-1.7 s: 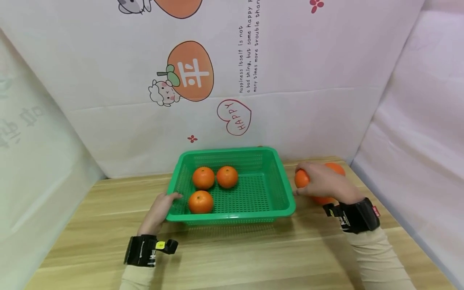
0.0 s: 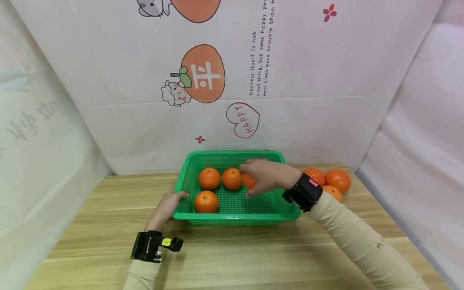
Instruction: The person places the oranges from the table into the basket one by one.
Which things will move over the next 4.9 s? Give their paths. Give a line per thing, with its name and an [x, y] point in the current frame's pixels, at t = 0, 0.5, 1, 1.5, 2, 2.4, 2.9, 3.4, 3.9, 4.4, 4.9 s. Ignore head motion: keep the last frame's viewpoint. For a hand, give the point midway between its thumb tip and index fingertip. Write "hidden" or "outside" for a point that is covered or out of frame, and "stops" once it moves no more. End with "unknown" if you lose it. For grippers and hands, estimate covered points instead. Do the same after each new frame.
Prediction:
orange: [252, 180] [240, 186] [237, 191] [233, 197] [234, 201] [234, 202] [234, 202] [236, 203] stops
right hand: [247, 185] [236, 193] [233, 199] [230, 203] [230, 208] [229, 207] [230, 207] [228, 205] [232, 205] [243, 198] [265, 187]

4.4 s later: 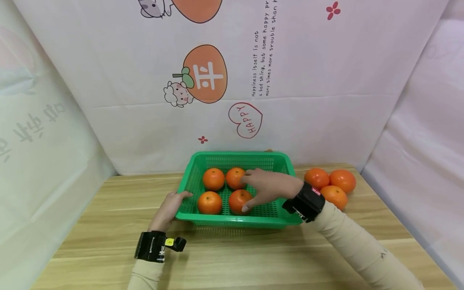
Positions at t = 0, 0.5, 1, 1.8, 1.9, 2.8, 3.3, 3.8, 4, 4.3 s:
right hand: [245, 198] [268, 188] [302, 181] [328, 185] [330, 187] [325, 200] [322, 209] stops

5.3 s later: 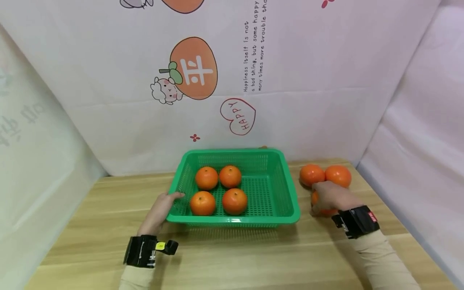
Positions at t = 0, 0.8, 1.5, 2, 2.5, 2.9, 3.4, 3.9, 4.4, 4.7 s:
orange: [325, 201] [324, 201] [319, 197] [317, 191] [316, 183] [312, 177] [300, 179] [286, 173] [272, 168] [262, 167]
right hand: [319, 209] [319, 208] [310, 202] [308, 196] [308, 188] [303, 179] [290, 180] [277, 176] [264, 172] [255, 172]

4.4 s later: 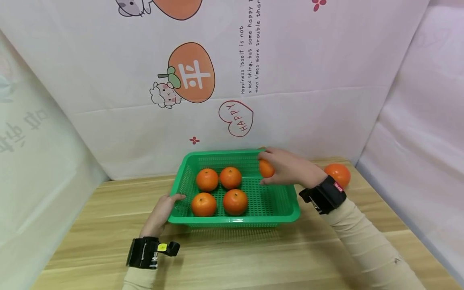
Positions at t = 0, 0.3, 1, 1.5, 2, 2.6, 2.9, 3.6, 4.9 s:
orange: [270, 168] [260, 167] [252, 169] [252, 174] [254, 180] stops
right hand: [263, 172] [254, 172] [246, 174] [246, 179] [249, 184] [248, 185] [247, 186] [247, 187] [247, 176]

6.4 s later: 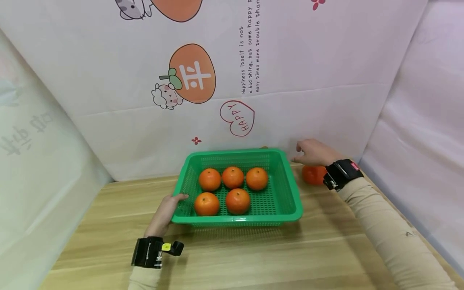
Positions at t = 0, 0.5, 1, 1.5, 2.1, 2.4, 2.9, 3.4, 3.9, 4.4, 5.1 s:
orange: [314, 174] [314, 174] [311, 182] [311, 183] [311, 183] [312, 181] [309, 173] [306, 170] [292, 176] [281, 184] [269, 181]
right hand: [300, 157] [307, 168] [305, 187] [307, 189] [306, 188] [305, 186] [303, 177] [299, 171] [284, 178] [272, 185] [261, 186]

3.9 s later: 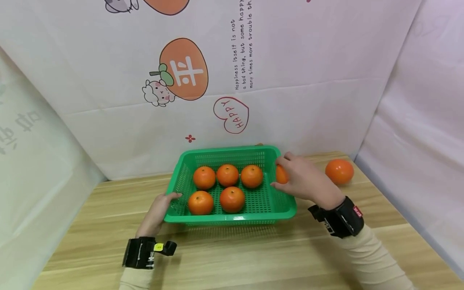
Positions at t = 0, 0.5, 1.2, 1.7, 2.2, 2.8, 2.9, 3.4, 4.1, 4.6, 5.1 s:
orange: [287, 174] [275, 182] [264, 179] [258, 184] [256, 191] [257, 195] stops
right hand: [279, 176] [267, 183] [256, 184] [253, 195] [251, 202] [252, 207] [252, 206] [254, 203] [259, 189] [268, 178] [282, 168]

